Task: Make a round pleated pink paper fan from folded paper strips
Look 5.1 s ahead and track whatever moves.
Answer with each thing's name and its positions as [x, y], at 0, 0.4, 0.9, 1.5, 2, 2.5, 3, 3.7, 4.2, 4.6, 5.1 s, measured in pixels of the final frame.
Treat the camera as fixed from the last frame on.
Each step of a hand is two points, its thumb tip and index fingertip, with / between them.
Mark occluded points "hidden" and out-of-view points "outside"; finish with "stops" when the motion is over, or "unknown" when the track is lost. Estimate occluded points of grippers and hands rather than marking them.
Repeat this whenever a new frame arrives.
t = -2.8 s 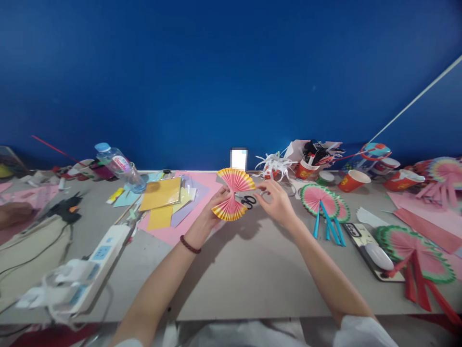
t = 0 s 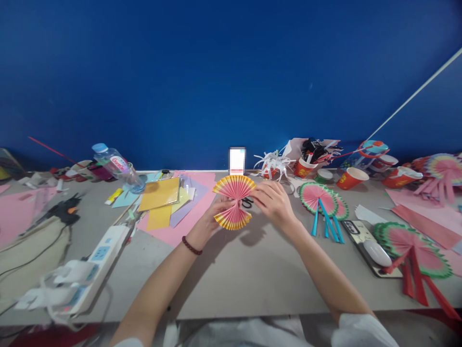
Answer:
pleated pink paper fan with yellow edge: [235, 201] [233, 196] [231, 195] [243, 206] [232, 195] [237, 197] [239, 202] [240, 202] [246, 227] [242, 233] [242, 233]
yellow paper pack in clear plastic sleeve: [160, 193] [160, 193] [160, 193] [160, 193] [160, 193] [160, 193] [160, 193] [160, 193] [160, 193] [155, 191] [181, 187]
left hand: [236, 202]/[238, 199] [235, 196]/[235, 190] [233, 197]/[232, 193] [244, 208]/[245, 198] [236, 196]/[232, 195] [243, 203]/[240, 205] [243, 203]/[244, 200] [244, 203]/[243, 197] [197, 190]/[196, 183] [177, 203]/[172, 201] [193, 192]/[195, 189]
right hand: [254, 196]/[248, 196] [248, 199]/[244, 201] [249, 201]/[246, 203] [257, 193]/[252, 193] [259, 194]/[254, 194] [238, 213]/[234, 216] [245, 204]/[240, 202] [245, 202]/[247, 205] [256, 223]/[253, 225] [251, 232]/[248, 234] [250, 232]/[248, 237]

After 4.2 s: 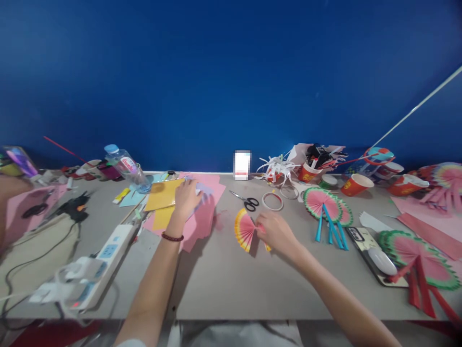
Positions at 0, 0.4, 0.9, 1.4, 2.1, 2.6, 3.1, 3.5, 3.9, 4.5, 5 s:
pleated pink paper fan with yellow edge: [251, 230] [245, 235] [244, 236] [245, 235] [246, 233] [246, 233] [247, 230] [259, 237] stops
white card wound with red thread: hidden hidden hidden hidden [183, 183] [181, 174] [206, 192] [251, 220] [253, 219] [249, 221] [246, 225]
yellow paper pack in clear plastic sleeve: [163, 195] [164, 192] [191, 189] [203, 196] [208, 195] [208, 195] [208, 195] [208, 195] [210, 193] [194, 191] [186, 198]
left hand: [203, 192]/[202, 185] [183, 204]/[178, 201] [199, 193]/[201, 190] [192, 193]/[194, 193] [186, 190]/[184, 187] [176, 168]/[178, 167] [197, 190]/[201, 184] [234, 213]/[238, 210] [206, 200]/[192, 185] [175, 187]/[171, 179] [219, 206]/[221, 201]
right hand: [261, 227]/[258, 229] [255, 235]/[253, 237] [255, 235]/[252, 240] [255, 235]/[252, 239] [254, 234]/[252, 238] [252, 233]/[251, 237] [249, 230]/[248, 225] [254, 220]/[252, 221] [257, 219]/[253, 215] [254, 222]/[250, 218] [250, 224]/[247, 223]

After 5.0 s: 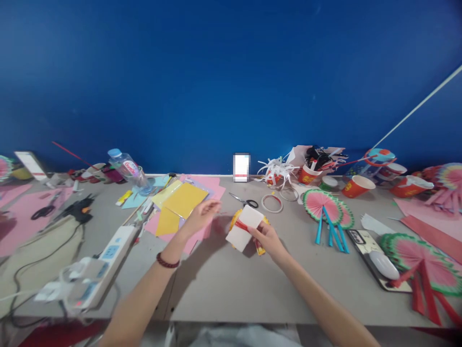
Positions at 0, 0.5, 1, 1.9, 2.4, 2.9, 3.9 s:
white card wound with red thread: [244, 227] [241, 213] [242, 214] [240, 215] [233, 214] [238, 237] [226, 213]
left hand: [217, 208]/[220, 204] [237, 215]/[237, 207] [234, 215]/[243, 213] [244, 227]/[233, 209] [225, 210]/[235, 209] [239, 232]/[247, 222] [224, 209]/[224, 199]
right hand: [248, 226]/[246, 225] [250, 219]/[248, 212] [247, 225]/[245, 218] [248, 223]/[246, 224] [270, 209]/[269, 212] [280, 204]/[280, 207] [285, 204]/[284, 204]

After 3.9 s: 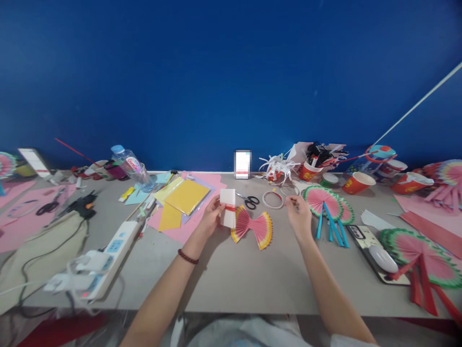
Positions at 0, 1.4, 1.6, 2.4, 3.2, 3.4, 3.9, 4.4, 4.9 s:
white card wound with red thread: [228, 208] [228, 226] [231, 224] [228, 216] [225, 214] [225, 214] [222, 213] stops
black-handled scissors: [248, 200] [248, 200] [248, 200] [248, 200] [248, 200] [246, 200] [250, 201] [257, 227] [250, 231]
left hand: [226, 204]/[226, 195] [222, 210]/[243, 214] [228, 215]/[245, 211] [235, 213]/[241, 210] [230, 211]/[238, 208] [230, 211]/[236, 207] [225, 210]/[234, 205] [221, 208]/[229, 203] [222, 208]/[230, 203]
right hand: [287, 199]/[286, 199] [246, 224]/[243, 228] [245, 223]/[243, 228] [254, 216]/[250, 216] [258, 204]/[252, 202] [255, 202]/[253, 201] [252, 204]/[254, 205] [267, 231]/[256, 237] [256, 236]/[249, 243]

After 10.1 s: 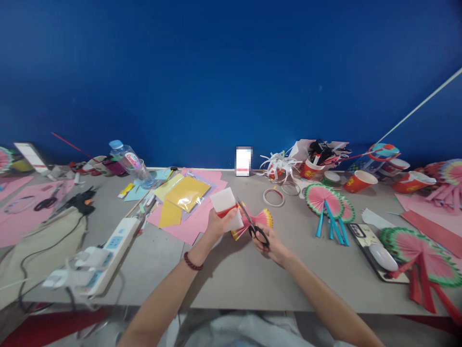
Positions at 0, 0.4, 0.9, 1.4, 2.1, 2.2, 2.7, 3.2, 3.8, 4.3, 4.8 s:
white card wound with red thread: [227, 209] [226, 210] [226, 210] [225, 210] [225, 209] [225, 209] [221, 207] [223, 209] [214, 200] [199, 191] [198, 189]
black-handled scissors: [253, 226] [253, 227] [253, 226] [254, 226] [269, 209] [272, 207] [267, 193] stops
left hand: [236, 209]/[235, 207] [236, 209]/[236, 208] [237, 209]/[235, 208] [237, 209]/[235, 208] [233, 208]/[234, 205] [232, 207]/[234, 206] [227, 204]/[230, 205] [231, 205]/[235, 206] [223, 198]/[221, 196] [209, 190]/[203, 184] [202, 188]/[194, 181]
right hand: [255, 233]/[256, 236] [258, 233]/[255, 238] [257, 233]/[255, 238] [258, 232]/[255, 238] [268, 212]/[271, 216] [271, 210]/[272, 212] [271, 197]/[272, 198] [237, 205]/[236, 204] [265, 184]/[265, 187] [301, 180]/[299, 182] [294, 185]/[290, 187]

